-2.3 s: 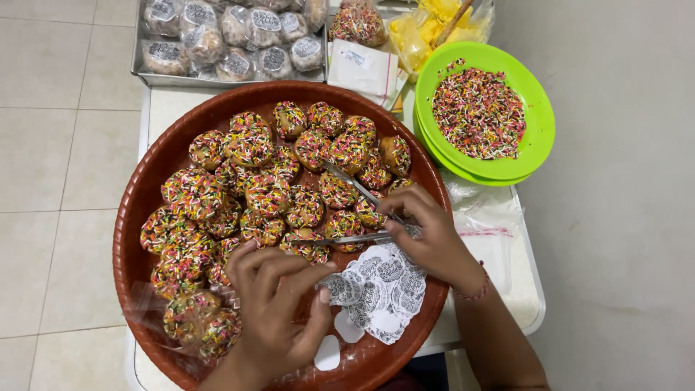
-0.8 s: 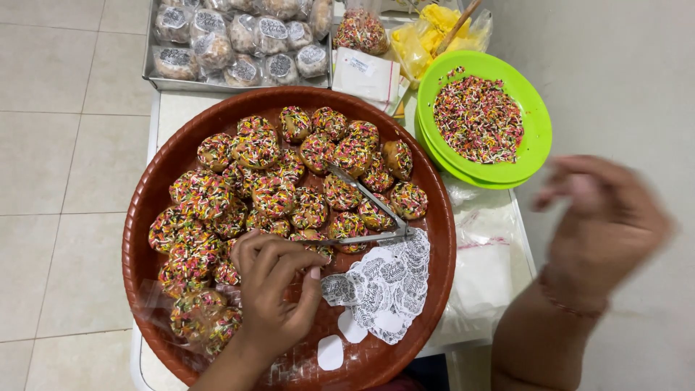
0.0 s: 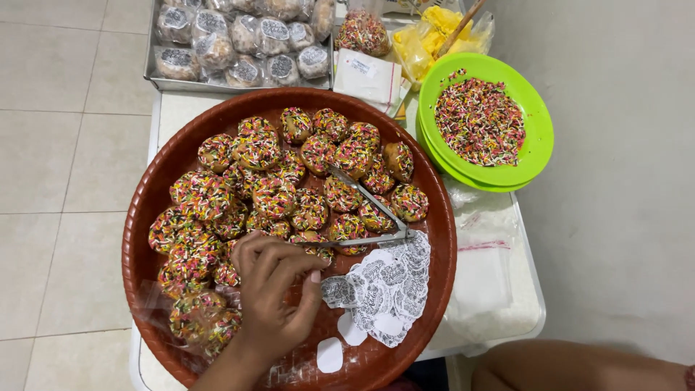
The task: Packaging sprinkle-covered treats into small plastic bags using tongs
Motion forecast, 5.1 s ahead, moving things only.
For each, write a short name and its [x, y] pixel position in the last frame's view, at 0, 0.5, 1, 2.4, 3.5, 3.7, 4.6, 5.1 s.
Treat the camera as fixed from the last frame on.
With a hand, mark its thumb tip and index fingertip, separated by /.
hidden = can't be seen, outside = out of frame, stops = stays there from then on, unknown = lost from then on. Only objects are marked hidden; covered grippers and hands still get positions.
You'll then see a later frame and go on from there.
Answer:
small clear plastic bag: hidden hidden hidden [313, 245] [325, 256] [326, 256] [320, 255] [337, 263]
left hand: [316, 270]/[324, 266] [311, 271]/[317, 268] [307, 272]/[313, 271] [308, 250]/[321, 240] [336, 270]/[342, 230] [335, 268]/[344, 230] [338, 280]/[362, 246] [356, 306]/[340, 252]

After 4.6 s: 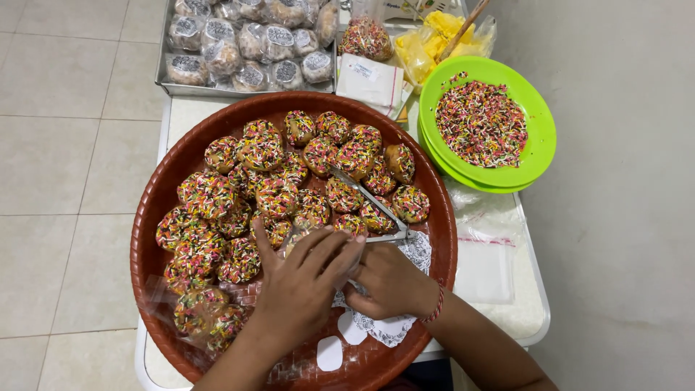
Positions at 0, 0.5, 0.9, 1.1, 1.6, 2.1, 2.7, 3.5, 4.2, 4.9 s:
small clear plastic bag: [320, 250] [337, 258] [338, 259] [331, 272] [333, 269] [306, 258] [254, 242] [254, 244] [251, 244] [247, 245]
stack of clear plastic bags with red strips: [484, 270] [484, 270] [484, 270] [484, 270] [484, 270] [484, 270] [484, 270] [484, 270] [484, 300] [490, 238]
left hand: [337, 275]/[360, 241] [353, 298]/[337, 245] [317, 284]/[283, 205] [315, 271]/[290, 205] [338, 277]/[284, 199] [291, 241]/[294, 208] [237, 227]/[234, 202] [234, 232]/[233, 206] [230, 233]/[230, 206] [226, 232]/[228, 206]
right hand: [346, 287]/[340, 266] [341, 289]/[327, 260] [338, 299]/[331, 243] [338, 312]/[311, 267] [329, 310]/[320, 239] [327, 305]/[301, 269] [519, 253]/[514, 247] [684, 319]/[687, 327] [473, 331]/[472, 299] [484, 227]/[475, 207]

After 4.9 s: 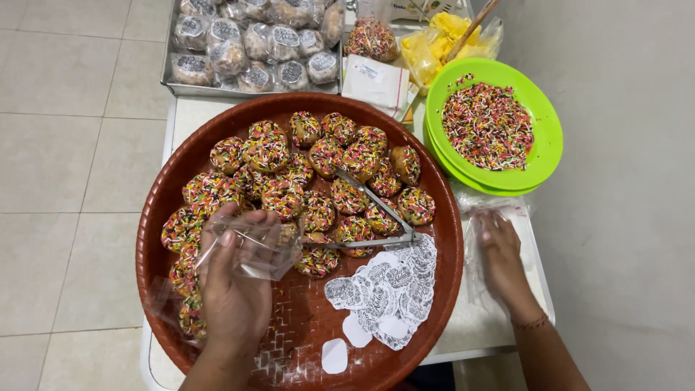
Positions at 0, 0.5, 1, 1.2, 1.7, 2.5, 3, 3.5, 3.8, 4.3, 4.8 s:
stack of clear plastic bags with red strips: [494, 241] [500, 236] [499, 237] [503, 231] [501, 232] [519, 239] [488, 239] stops
right hand: [488, 230]/[479, 209] [529, 244]/[528, 231] [487, 256]/[499, 234] [489, 256]/[500, 233] [496, 241]/[501, 227] [533, 258]/[524, 224] [469, 259]/[485, 229] [501, 252]/[496, 233] [463, 268]/[461, 232] [484, 256]/[481, 251] [476, 255]/[470, 253]

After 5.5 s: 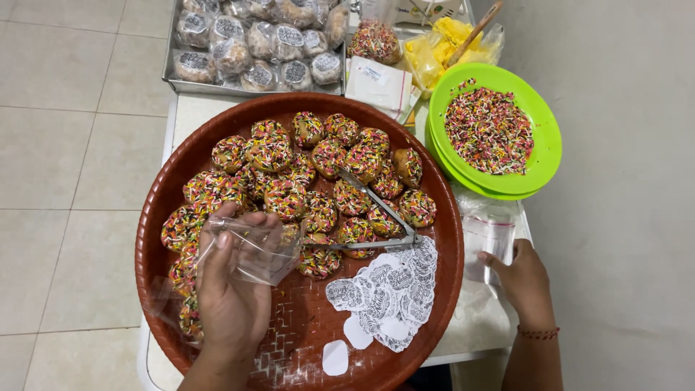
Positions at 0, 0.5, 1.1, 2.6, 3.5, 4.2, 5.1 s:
stack of clear plastic bags with red strips: [489, 248] [488, 246] [489, 246] [533, 243] [548, 241] [551, 243] [490, 262]
right hand: [480, 251]/[515, 264] [482, 254]/[508, 260] [480, 258]/[517, 235] [555, 246]/[575, 237] [575, 255]/[590, 234] [596, 253]/[590, 240] [506, 233]/[507, 231]

